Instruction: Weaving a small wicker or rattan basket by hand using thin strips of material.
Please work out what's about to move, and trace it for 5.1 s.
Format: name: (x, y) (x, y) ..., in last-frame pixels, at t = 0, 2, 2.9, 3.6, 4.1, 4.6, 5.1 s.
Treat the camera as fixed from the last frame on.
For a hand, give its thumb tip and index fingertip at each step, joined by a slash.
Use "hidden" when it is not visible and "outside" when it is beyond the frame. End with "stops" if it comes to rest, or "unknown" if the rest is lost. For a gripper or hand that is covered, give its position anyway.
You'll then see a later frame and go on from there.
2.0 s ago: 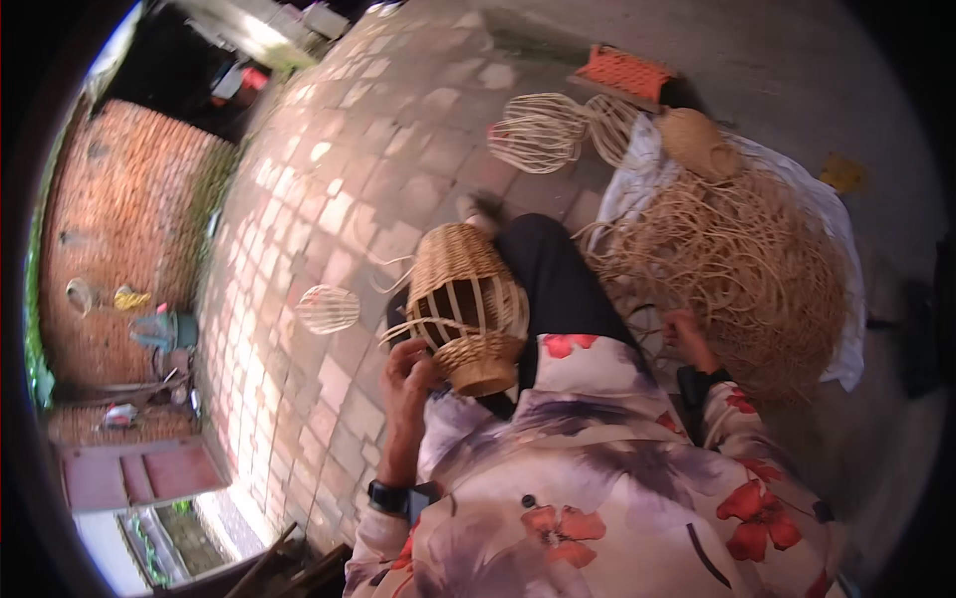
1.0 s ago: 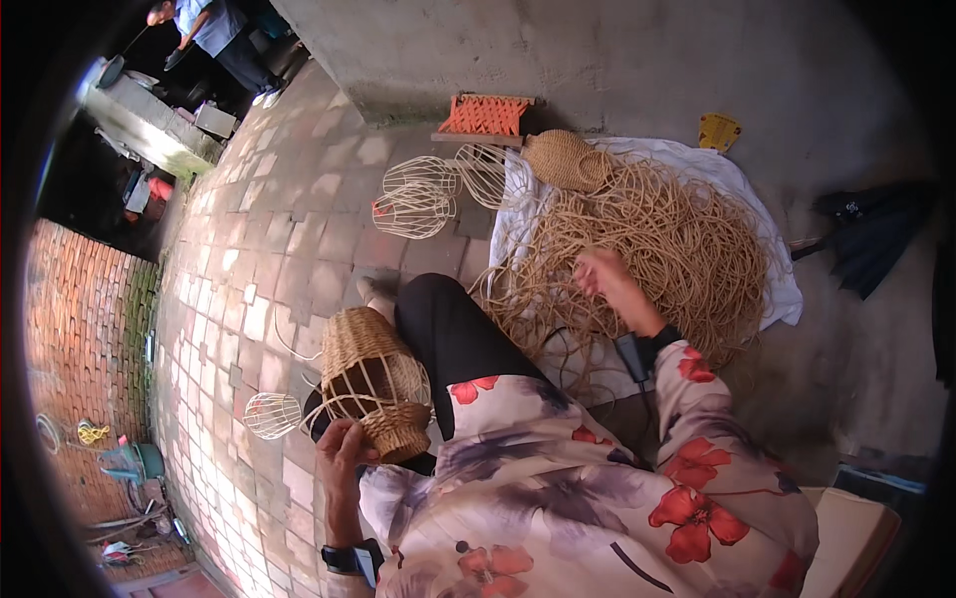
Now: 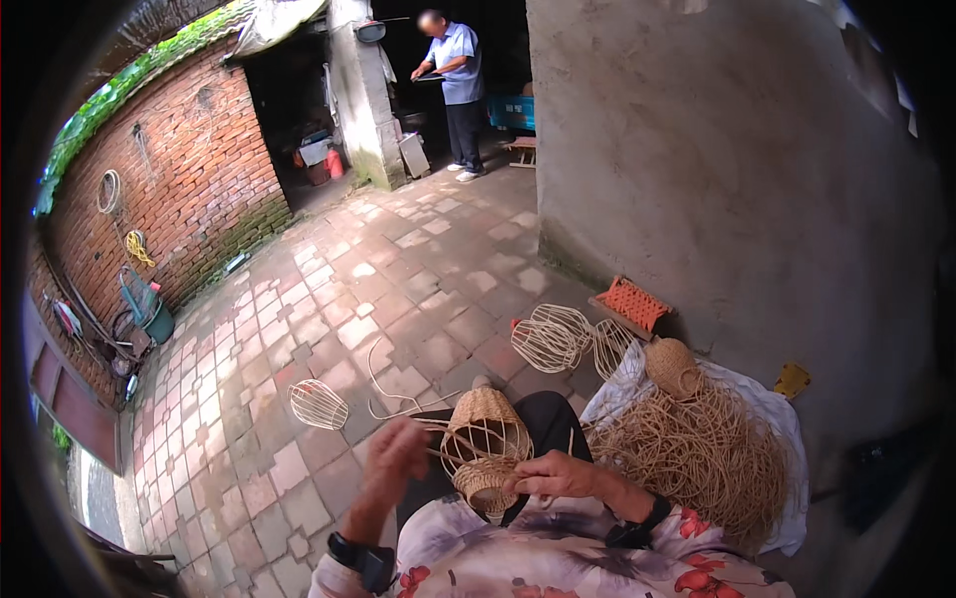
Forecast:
partly woven wicker basket: (485, 446) (489, 448) (490, 446) (492, 446) (496, 437) stops
long thin weaving strand: (448, 457) (365, 453) (357, 493) (357, 495) (353, 499) (361, 505) (364, 503)
left hand: (411, 428)/(421, 440) (249, 454)/(251, 457) (475, 461)/(473, 470) (446, 483)/(441, 489) (421, 469)/(440, 481) (438, 475)/(437, 481) (457, 463)/(459, 467)
right hand: (518, 492)/(507, 488) (597, 432)/(595, 437) (527, 450)/(534, 451) (496, 429)/(495, 420) (502, 413)/(501, 409) (520, 408)/(515, 403) (511, 403)/(506, 393)

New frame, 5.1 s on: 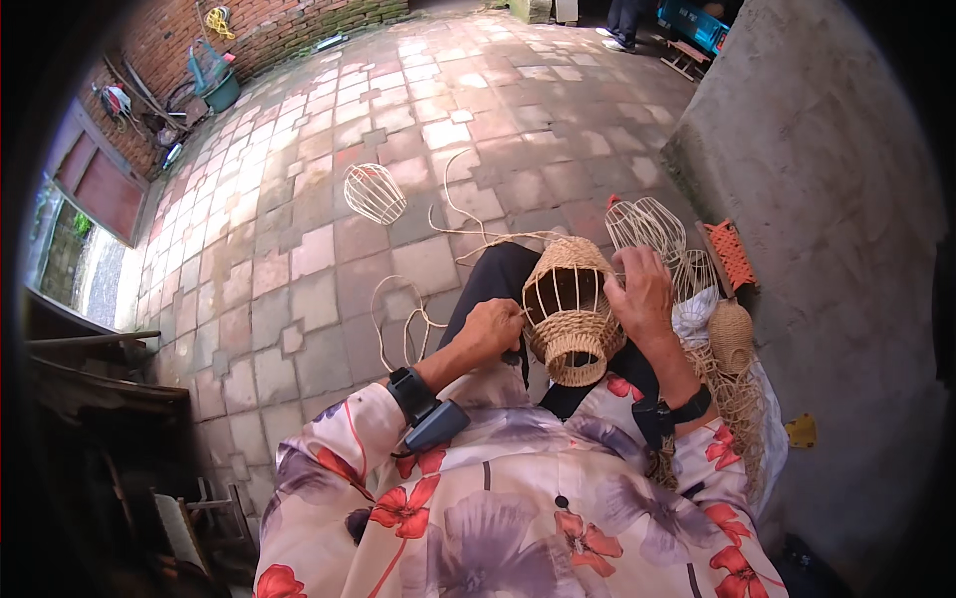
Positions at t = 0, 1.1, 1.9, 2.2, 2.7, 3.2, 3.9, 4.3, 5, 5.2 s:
long thin weaving strand: (391, 320) (398, 322) (402, 321) (408, 314) (412, 308) (421, 302) (419, 300) (419, 298) (452, 294) (451, 292)
left hand: (518, 316)/(516, 321) (545, 298)/(539, 309) (544, 299)/(532, 298) (540, 298)/(529, 297) (534, 302)/(524, 299) (530, 302)/(522, 298) (526, 301)/(519, 297) (524, 302)/(519, 298) (574, 321)/(587, 294) (565, 317)/(571, 297)
right hand: (613, 282)/(613, 269) (549, 271)/(552, 267) (579, 286)/(573, 276) (597, 293)/(594, 289) (580, 288)/(578, 281) (603, 301)/(597, 292) (596, 310)/(590, 304) (587, 315)/(587, 309) outside (658, 370)/(644, 357)

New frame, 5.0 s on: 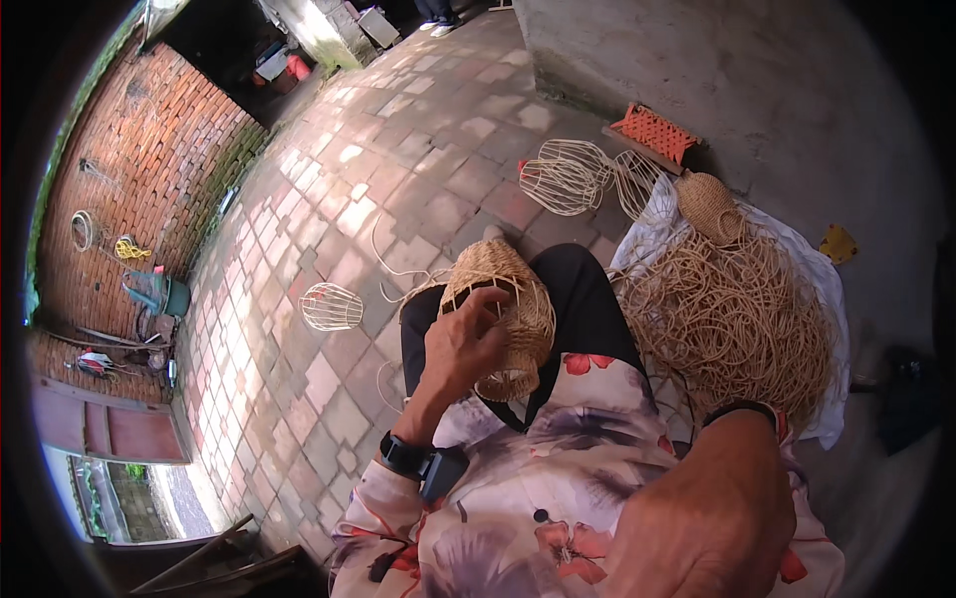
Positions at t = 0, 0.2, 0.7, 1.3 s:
left hand: (501, 332)/(500, 299) (490, 334)/(489, 310) (493, 329)/(491, 321) (548, 318)/(542, 304)
right hand: outside (567, 352)/(551, 345) (518, 341)/(518, 329) (552, 300)/(550, 299)

